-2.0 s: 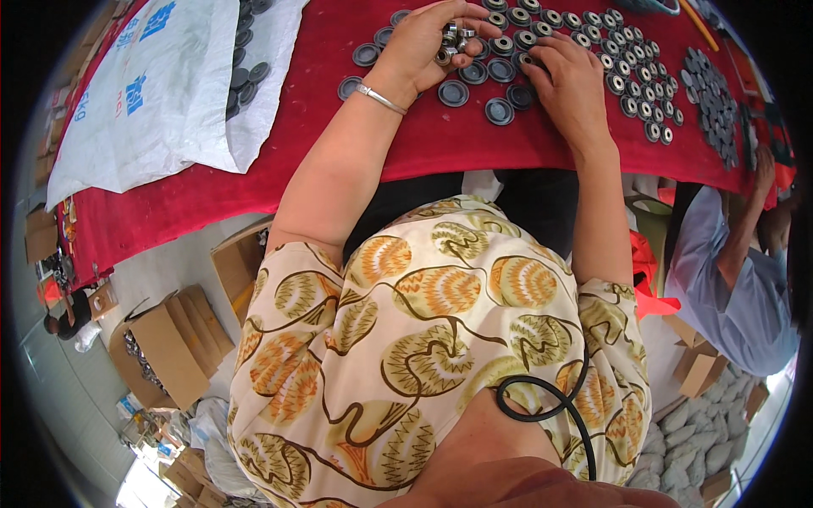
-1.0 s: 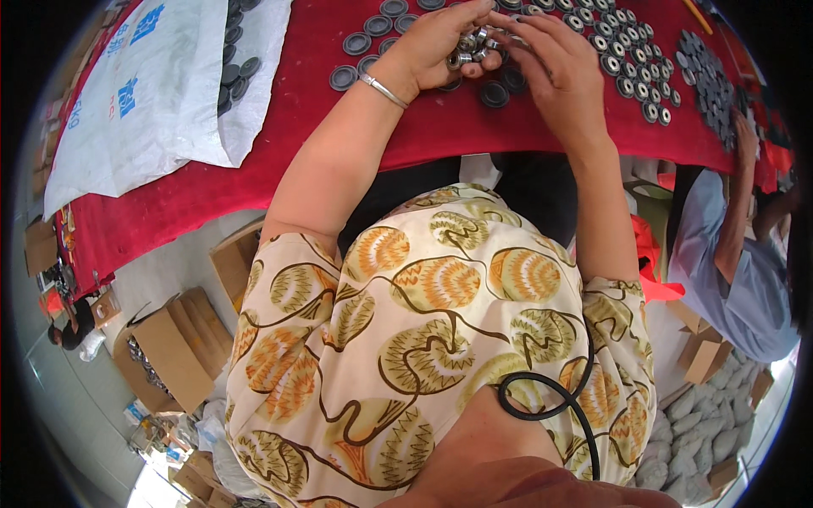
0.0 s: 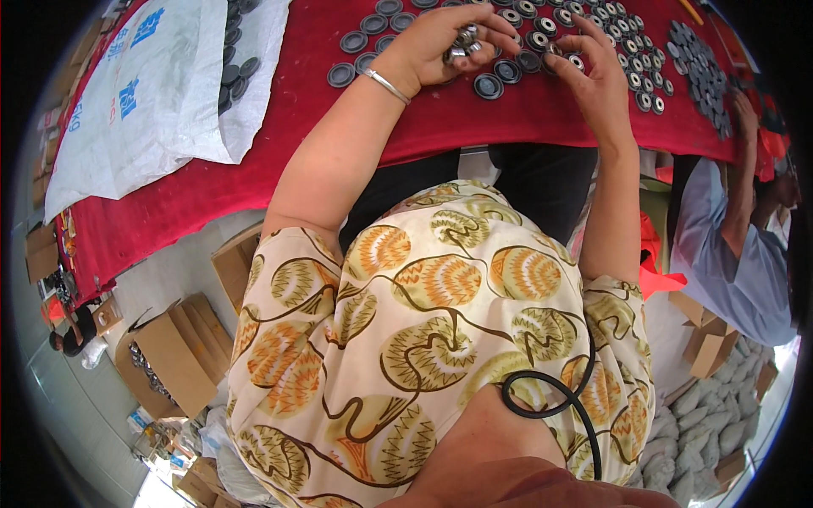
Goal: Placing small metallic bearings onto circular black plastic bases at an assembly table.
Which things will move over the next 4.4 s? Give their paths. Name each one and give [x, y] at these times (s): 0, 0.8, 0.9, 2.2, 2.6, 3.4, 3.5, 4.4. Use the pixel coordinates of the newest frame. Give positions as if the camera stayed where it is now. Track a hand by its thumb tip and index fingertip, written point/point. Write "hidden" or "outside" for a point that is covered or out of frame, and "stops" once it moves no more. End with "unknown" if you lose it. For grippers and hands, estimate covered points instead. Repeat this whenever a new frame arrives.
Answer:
handful of metal bearings: [462, 43] [447, 36] [448, 36] [461, 86] [459, 101] [422, 76] stops
small metal bearing: hidden hidden hidden hidden [489, 83] [507, 58] stops
left hand: [484, 6]/[504, 33] outside/[484, 14] outside/[484, 14] [432, 33]/[488, 41] [436, 51]/[491, 67] [394, 33]/[447, 39] stops
right hand: [547, 59]/[553, 44] [541, 78]/[524, 50] [542, 82]/[523, 52] [477, 79]/[472, 56] [492, 89]/[488, 71] [509, 63]/[503, 31] [510, 66]/[504, 33] [527, 89]/[507, 63]

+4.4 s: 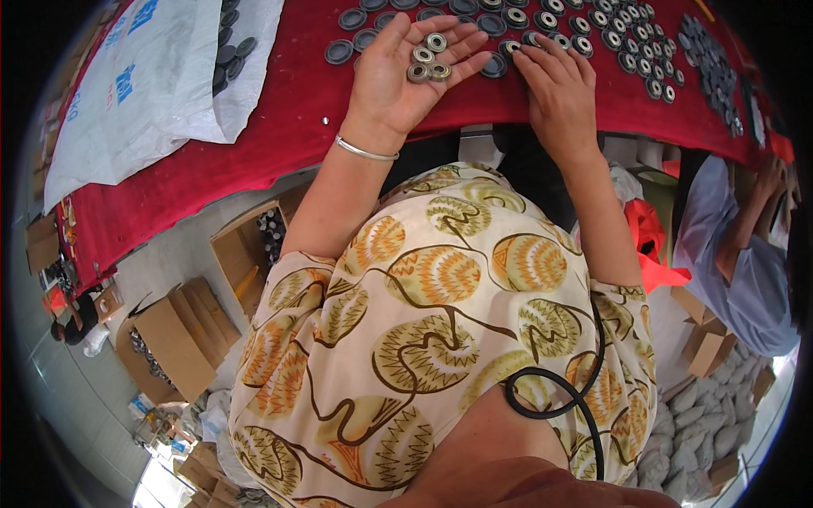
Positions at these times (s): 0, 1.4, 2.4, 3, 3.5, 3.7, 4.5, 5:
handful of metal bearings: [428, 60] [399, 58] [414, 54] [427, 65] [400, 56] [402, 57] [410, 56] [439, 54]
small metal bearing: hidden hidden hidden [498, 60] [490, 70] [490, 72] [485, 80] [485, 80]
left hand: [397, 15]/[452, 21] [350, 13]/[408, 8] [360, 11]/[419, 8] [386, 17]/[444, 18] [355, 13]/[410, 12] [357, 13]/[411, 12] [360, 11]/[421, 12] [388, 17]/[458, 20]
right hand: [534, 77]/[514, 49] [502, 38]/[505, 21] [514, 43]/[489, 23] [500, 71]/[507, 48] [500, 76]/[502, 55] [502, 80]/[500, 54] [516, 72]/[508, 39] [450, 91]/[443, 66]

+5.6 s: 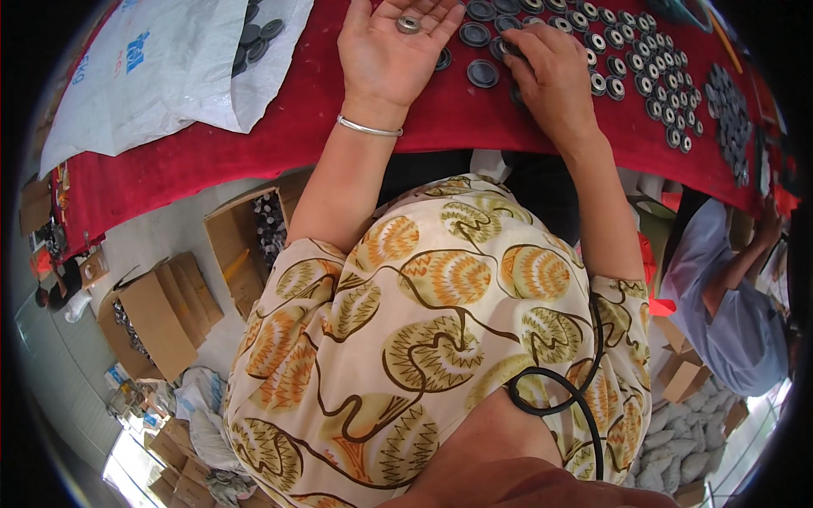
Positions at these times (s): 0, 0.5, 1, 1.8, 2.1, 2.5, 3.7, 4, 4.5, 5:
small metal bearing: [408, 24] [411, 28] [418, 24] [487, 25] [509, 28] [502, 49] stops
left hand: outside outside outside [488, 15]/[499, 8] [490, 14]/[497, 10] outside [470, 17]/[477, 18] [464, 13]/[471, 14] [471, 16]/[476, 18] [468, 6]/[474, 6]
right hand: [511, 57]/[509, 33] [516, 64]/[509, 40] [503, 69]/[494, 46] [595, 84]/[599, 66] [589, 83]/[591, 66] [532, 50]/[530, 28] [508, 31]/[511, 19] [511, 33]/[513, 22] [514, 36]/[504, 19] [526, 55]/[501, 32]

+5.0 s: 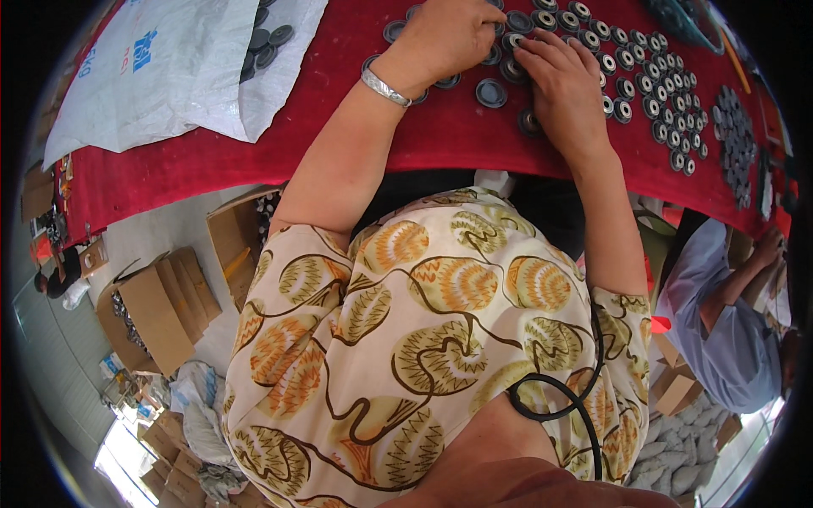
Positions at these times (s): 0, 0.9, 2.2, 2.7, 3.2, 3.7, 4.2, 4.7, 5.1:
handful of metal bearings: hidden hidden hidden outside [456, 14] outside outside outside [421, 3]
left hand: [489, 22]/[494, 22] outside [482, 9]/[491, 3] [491, 6]/[501, 7] outside outside outside unknown
right hand: [541, 72]/[519, 49] [603, 82]/[592, 49] outside outside outside outside [518, 43]/[505, 21] [523, 34]/[516, 14] [510, 30]/[508, 17]

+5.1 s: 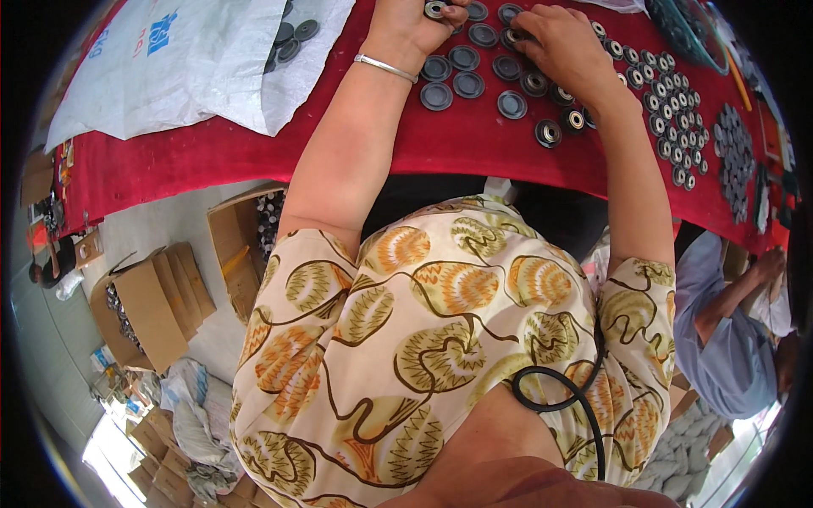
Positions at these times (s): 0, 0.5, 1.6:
handful of metal bearings: [437, 9] outside [471, 25]
left hand: outside outside outside/[497, 2]
right hand: [523, 42]/[521, 28] [513, 39]/[512, 27] [493, 11]/[491, 2]

